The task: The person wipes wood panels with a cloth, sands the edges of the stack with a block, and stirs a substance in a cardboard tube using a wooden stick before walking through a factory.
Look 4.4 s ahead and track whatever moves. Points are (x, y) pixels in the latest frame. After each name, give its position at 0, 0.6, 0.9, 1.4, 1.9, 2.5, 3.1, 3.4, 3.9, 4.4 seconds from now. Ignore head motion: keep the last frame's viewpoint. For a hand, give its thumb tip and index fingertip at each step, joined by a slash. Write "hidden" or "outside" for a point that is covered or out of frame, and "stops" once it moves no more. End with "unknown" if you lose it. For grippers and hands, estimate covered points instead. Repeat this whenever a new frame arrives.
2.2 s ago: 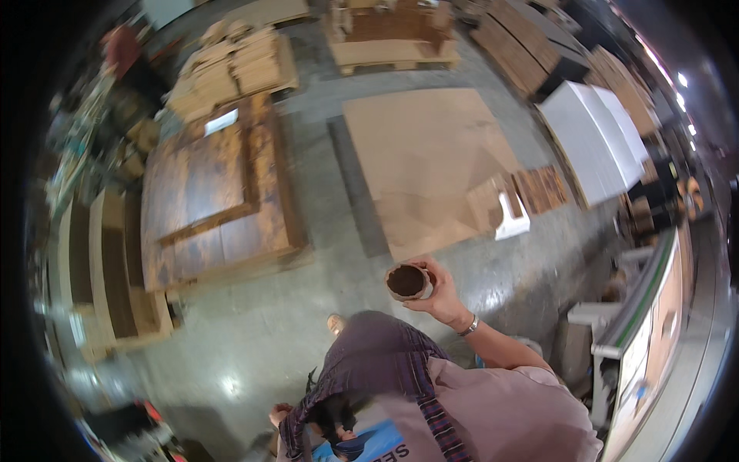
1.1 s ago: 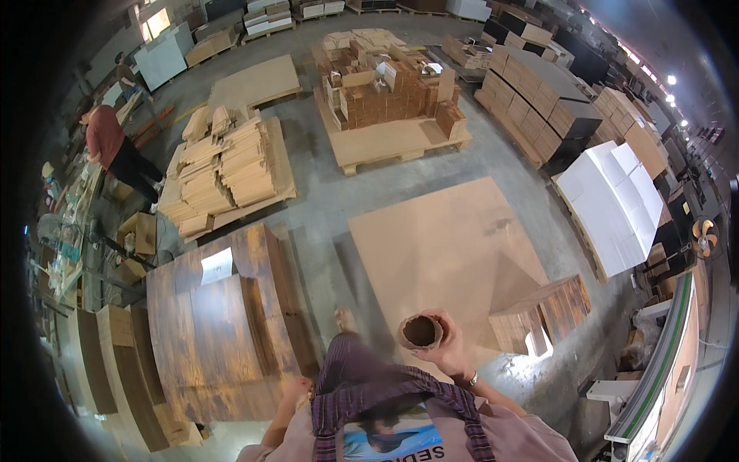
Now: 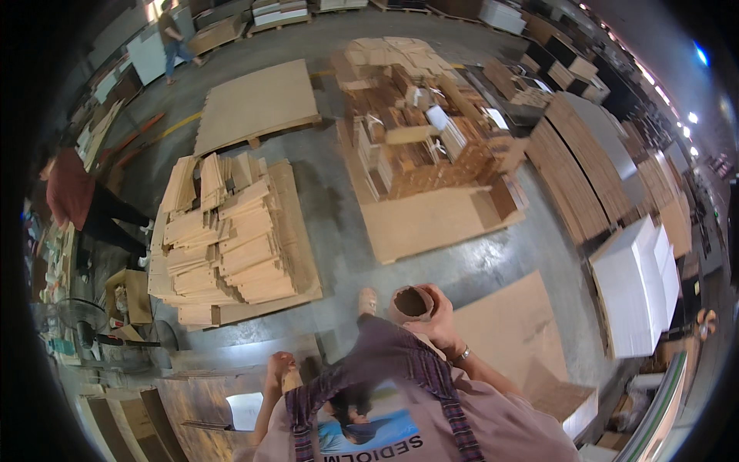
brown cardboard tube: (411, 305) (377, 154) (347, 96) (323, 53) (325, 26) (317, 17) (323, 9) (330, 6) outside outside
left hand: (289, 356)/(292, 358) (283, 297)/(283, 302) (265, 225)/(264, 231) (263, 143)/(261, 146) (251, 148)/(250, 151) (258, 102)/(259, 103) (279, 64)/(279, 68) (282, 67)/(282, 69) (283, 49)/(282, 51) (280, 38)/(280, 39)
right hand: (403, 327)/(411, 291) (370, 164)/(376, 145) (339, 104)/(347, 94) (317, 58)/(323, 50) (320, 30)/(326, 25) (313, 19)/(319, 15) (322, 11)/(325, 8) (327, 7)/(331, 5) outside outside

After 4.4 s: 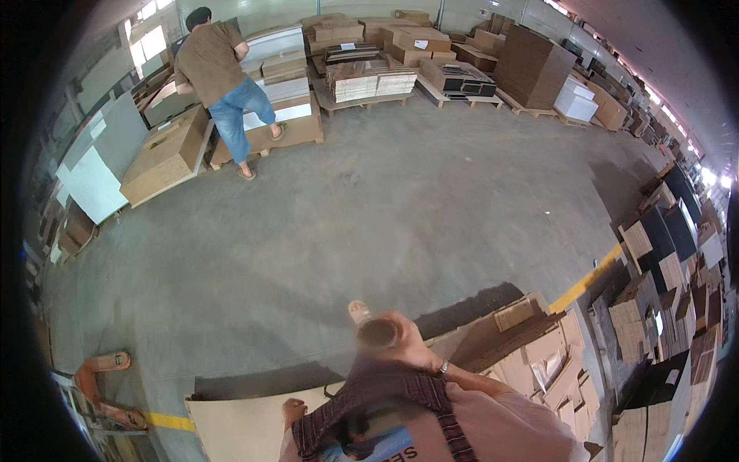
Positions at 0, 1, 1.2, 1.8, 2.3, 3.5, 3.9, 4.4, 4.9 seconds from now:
brown cardboard tube: (376, 335) (251, 175) (215, 165) (177, 153) (146, 154) (96, 188) (78, 212) (66, 226) (51, 244)
left hand: (305, 407)/(303, 404) (251, 300)/(252, 301) (220, 273)/(221, 276) (174, 234)/(175, 237) (157, 224)/(158, 226) (117, 265)/(119, 268) (111, 272)/(113, 274) (78, 272)/(79, 273) (80, 298)/(81, 300)
right hand: (371, 354)/(372, 320) (256, 183)/(249, 169) (218, 172)/(215, 161) (179, 158)/(178, 149) (148, 158)/(147, 151) (97, 189)/(94, 188) (80, 212)/(77, 212) (67, 228)/(66, 227) (52, 245)/(50, 245)

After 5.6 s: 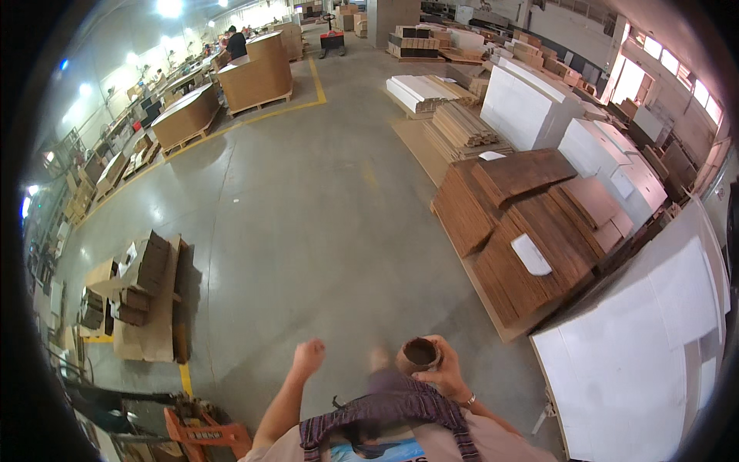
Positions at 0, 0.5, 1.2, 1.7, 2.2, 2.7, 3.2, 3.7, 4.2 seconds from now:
brown cardboard tube: (418, 355) (326, 166) (319, 92) (312, 69) (321, 58) (323, 47) (330, 42) (343, 36) (350, 34)
left hand: (319, 351)/(319, 352) (265, 330)/(264, 337) (282, 166)/(281, 171) (273, 163)/(272, 167) (298, 96)/(297, 98) (291, 107)/(290, 109) (306, 71)/(305, 71) (315, 70)/(315, 70) (329, 60)/(329, 60)
right hand: (412, 375)/(417, 344) (322, 177)/(325, 159) (318, 96)/(322, 88) (311, 72)/(312, 68) (319, 60)/(322, 56) (321, 49)/(323, 46) (328, 43)/(331, 41) (341, 37)/(344, 36) (348, 34)/(352, 34)

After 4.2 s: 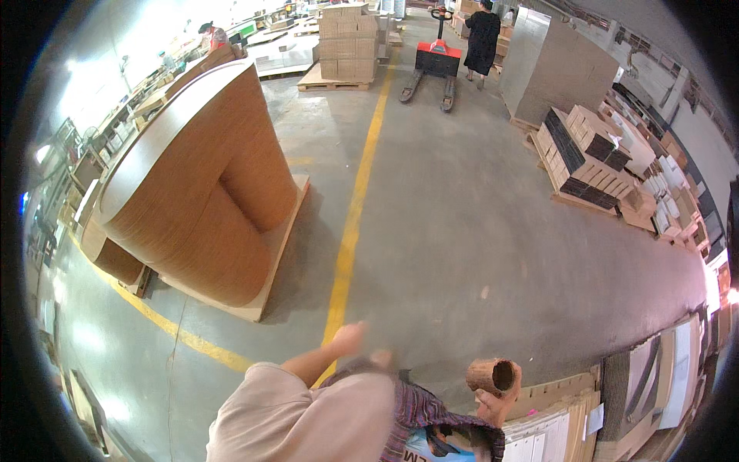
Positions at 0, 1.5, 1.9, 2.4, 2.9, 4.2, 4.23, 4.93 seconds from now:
brown cardboard tube: (492, 375) (611, 263) (616, 241) (601, 212) (553, 233) (395, 107) (392, 104) (356, 69)
left hand: (358, 337)/(358, 332) (495, 264)/(494, 262) (569, 227)/(568, 223) (514, 287)/(509, 287) (461, 350)/(456, 347) (349, 231)/(348, 236) (349, 228)/(348, 233) (305, 121)/(308, 122)
right hand: (478, 390)/(502, 363) (606, 265)/(610, 259) (613, 242)/(616, 238) (602, 221)/(597, 207) (559, 246)/(547, 226) (399, 113)/(390, 103) (395, 110)/(387, 102) (355, 73)/(354, 67)

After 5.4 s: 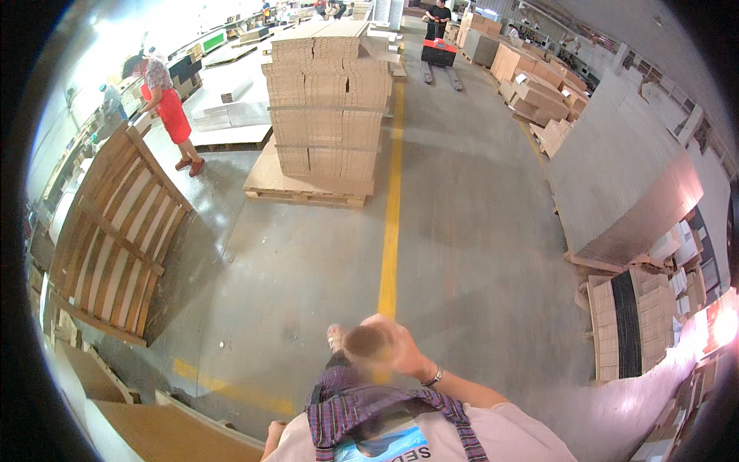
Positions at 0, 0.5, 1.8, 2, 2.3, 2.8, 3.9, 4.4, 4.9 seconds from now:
brown cardboard tube: (367, 344) (389, 191) (234, 114) (227, 105) (225, 96) (220, 78) (205, 69) (195, 73) (185, 75)
left hand: (290, 422)/(287, 427) (305, 230)/(303, 237) (212, 201)/(212, 205) (206, 209)/(206, 214) (199, 194)/(200, 197) (186, 156)/(187, 159) (187, 134)/(187, 137) (179, 116)/(178, 119) (168, 117)/(168, 120)
right hand: (366, 365)/(362, 328) (380, 202)/(384, 181) (233, 118)/(233, 113) (225, 108)/(226, 104) (222, 99)/(224, 95) (217, 81)/(222, 76) (204, 71)/(205, 68) (194, 74)/(194, 73) (185, 75)/(185, 75)

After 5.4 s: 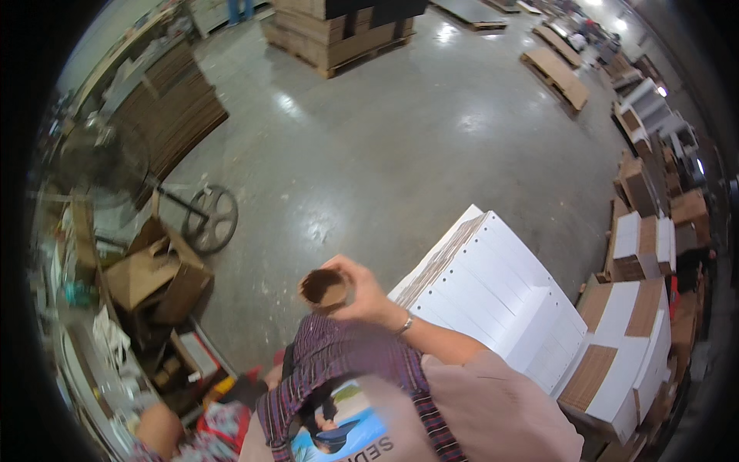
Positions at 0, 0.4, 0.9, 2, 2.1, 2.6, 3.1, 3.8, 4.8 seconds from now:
brown cardboard tube: (326, 290) (307, 196) (440, 85) (551, 50) (556, 46) (558, 37) (575, 53) (618, 83) (640, 102)
left hand: (283, 362)/(282, 363) (299, 227)/(298, 228) (345, 164)/(342, 168) (529, 18)/(529, 18) (535, 13)/(535, 13) (531, 24)/(530, 23) (558, 46)/(559, 46) (558, 71)/(557, 72) (591, 90)/(590, 92)
right hand: (327, 312)/(320, 273) (309, 220)/(310, 186) (438, 96)/(443, 85) (547, 48)/(552, 50) (551, 44)/(557, 46) (555, 36)/(559, 37) (572, 50)/(577, 53) (615, 81)/(618, 84) (639, 102)/(640, 102)

